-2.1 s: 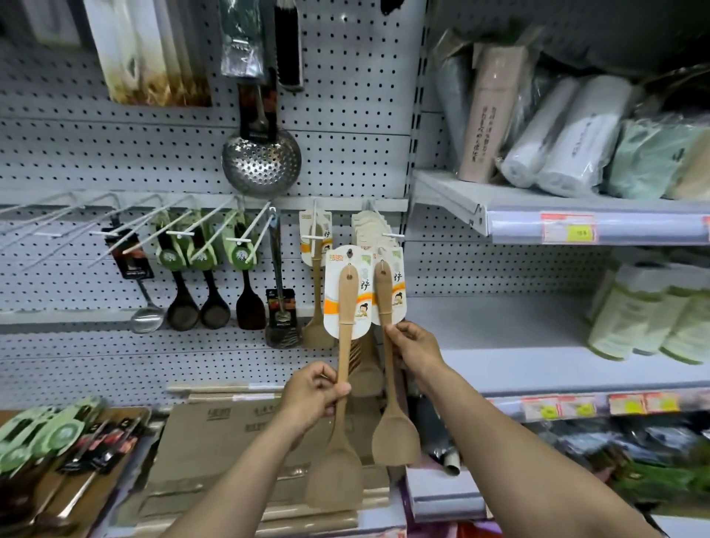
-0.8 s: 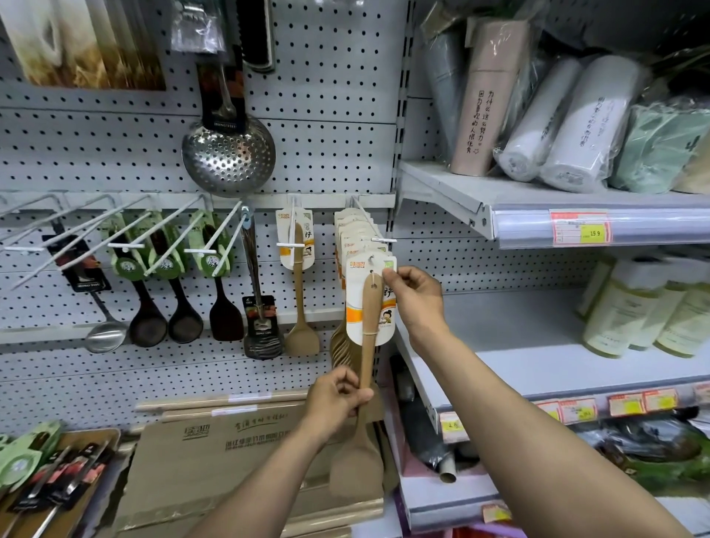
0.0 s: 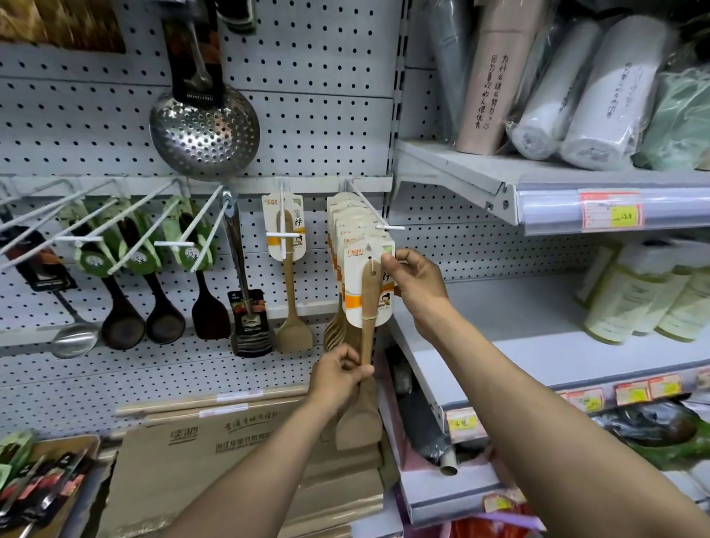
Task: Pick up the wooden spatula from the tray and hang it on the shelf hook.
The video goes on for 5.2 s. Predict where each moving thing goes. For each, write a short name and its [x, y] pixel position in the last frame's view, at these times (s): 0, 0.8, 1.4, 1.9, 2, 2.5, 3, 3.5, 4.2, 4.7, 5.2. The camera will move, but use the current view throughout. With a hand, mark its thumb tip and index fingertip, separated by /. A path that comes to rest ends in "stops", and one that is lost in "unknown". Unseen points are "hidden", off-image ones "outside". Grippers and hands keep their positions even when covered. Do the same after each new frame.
left hand: [372, 370]/[363, 368] [288, 417]/[274, 371] unknown
right hand: [387, 258]/[383, 261] [344, 350]/[349, 317] outside unknown

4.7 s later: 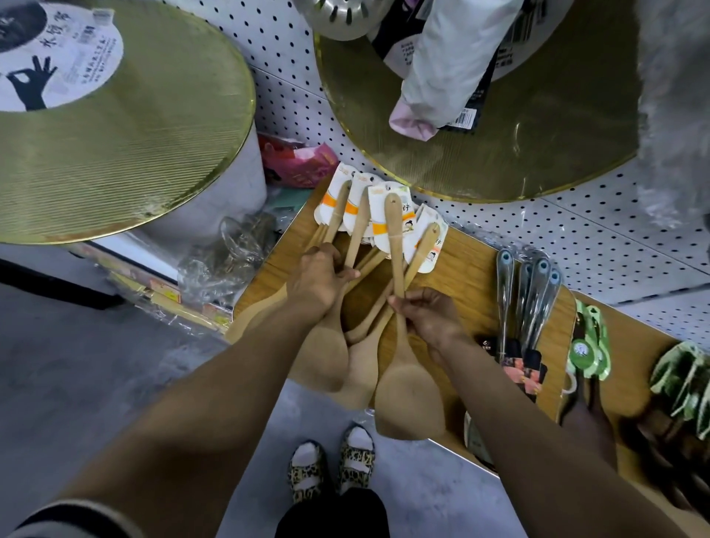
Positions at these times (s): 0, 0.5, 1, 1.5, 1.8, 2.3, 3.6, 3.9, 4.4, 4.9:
wooden spatula with card label: [399, 311] [409, 333] [437, 389] outside outside outside outside outside outside outside
wooden spatula with card label: [343, 283] [335, 283] [355, 330] [489, 492] outside outside outside outside outside outside
left hand: [361, 271]/[341, 261] [349, 269]/[335, 260] [373, 316]/[355, 314] [527, 483]/[503, 485] outside outside outside outside outside outside
right hand: [388, 301]/[397, 300] [397, 317]/[407, 318] [425, 363]/[440, 366] [591, 523]/outside outside unknown

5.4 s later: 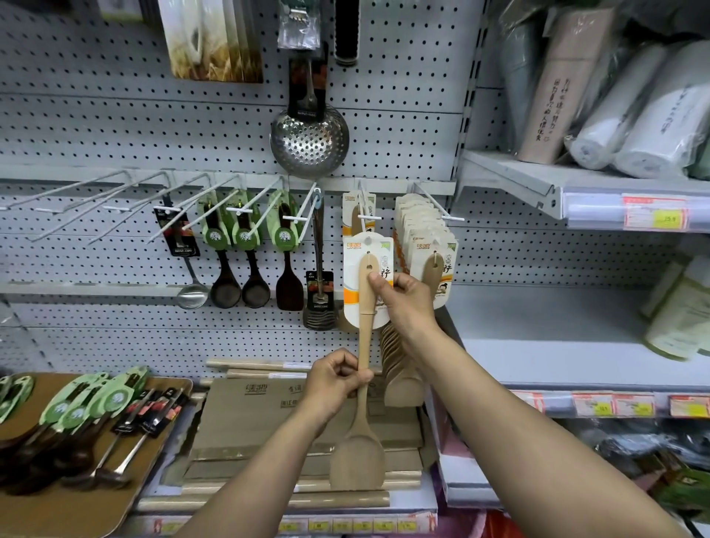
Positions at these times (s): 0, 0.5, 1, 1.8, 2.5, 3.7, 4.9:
wooden spatula with card label: [364, 361] [362, 355] [358, 318] [362, 285] [362, 280] [362, 280] hidden
left hand: [371, 376]/[362, 375] [370, 366]/[360, 365] [360, 325]/[355, 323] [355, 288]/[351, 288] [344, 289]/[339, 279] outside outside
right hand: [369, 270]/[375, 292] [367, 267]/[368, 278] [368, 245]/[368, 252] [367, 230]/[361, 232] [360, 250]/[365, 251] outside outside

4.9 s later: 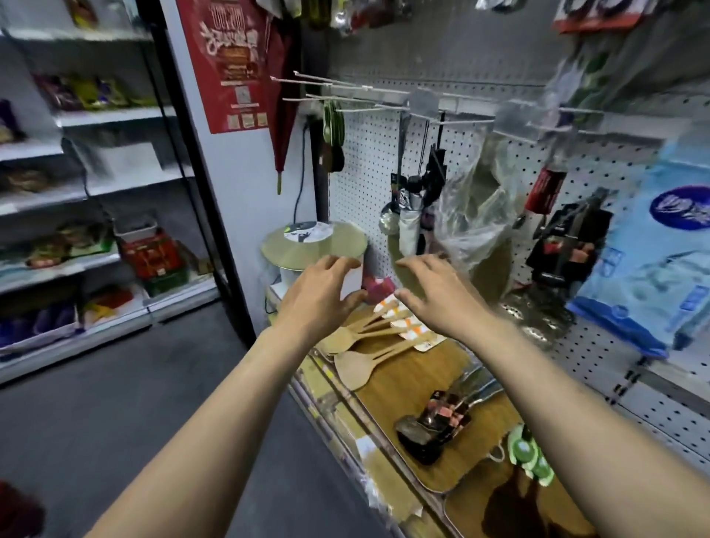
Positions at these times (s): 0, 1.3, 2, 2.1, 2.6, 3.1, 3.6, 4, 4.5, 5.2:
wooden spatula with card label: [388, 353] [393, 362] [403, 385] [404, 384] [426, 407] outside hidden hidden hidden hidden
wooden spatula with card label: [383, 349] [385, 353] [388, 367] [388, 367] [395, 381] outside outside hidden hidden hidden
left hand: [366, 291]/[356, 261] [376, 338]/[377, 335] [394, 352]/[392, 353] [394, 354]/[391, 354] [397, 370]/[392, 364] outside outside unknown
right hand: [394, 291]/[398, 262] [398, 349]/[396, 353] [410, 367]/[409, 371] [411, 368]/[409, 370] [431, 387]/[433, 392] outside unknown

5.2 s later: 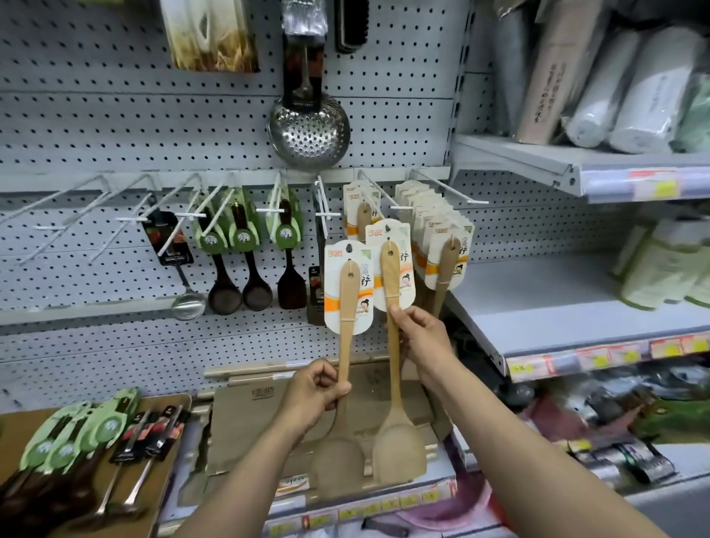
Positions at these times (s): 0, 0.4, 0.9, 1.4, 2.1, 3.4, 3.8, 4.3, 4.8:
wooden spatula with card label: [394, 349] [378, 307] [366, 278] [367, 270] hidden hidden hidden hidden hidden
wooden spatula with card label: [344, 366] [344, 337] [336, 311] [341, 328] [390, 339] [374, 290] [370, 281] stops
left hand: [348, 388]/[337, 385] [348, 359]/[339, 356] [339, 327]/[329, 326] [349, 346]/[337, 346] [392, 350]/[386, 352] [378, 295]/[373, 297] [375, 287]/[371, 290] [375, 283]/[370, 285] [375, 282]/[371, 284]
right hand: [391, 307]/[387, 325] [379, 279]/[372, 291] [369, 259]/[363, 268] [372, 261]/[367, 269] [404, 243]/[401, 247] [390, 223]/[388, 222] [385, 211]/[383, 213] [383, 211]/[379, 214] [384, 214]/[380, 218]

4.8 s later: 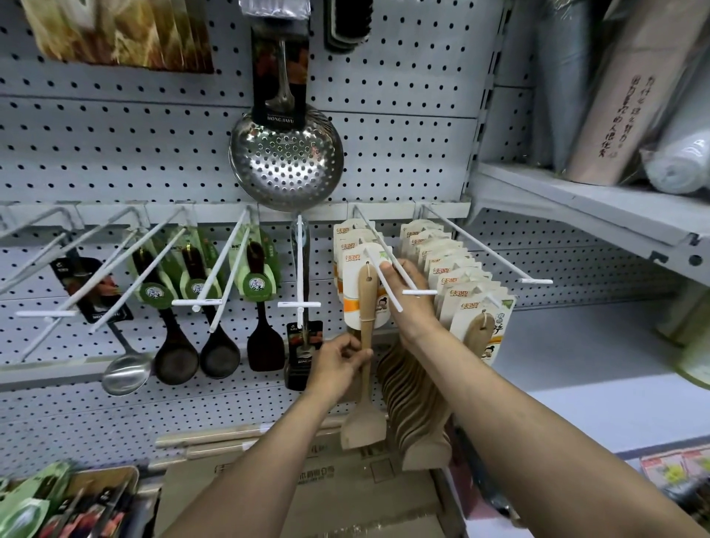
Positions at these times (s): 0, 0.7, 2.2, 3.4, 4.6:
left hand: [371, 351]/[366, 355] [349, 397]/[329, 371] unknown
right hand: [386, 267]/[380, 270] [374, 340]/[375, 337] unknown

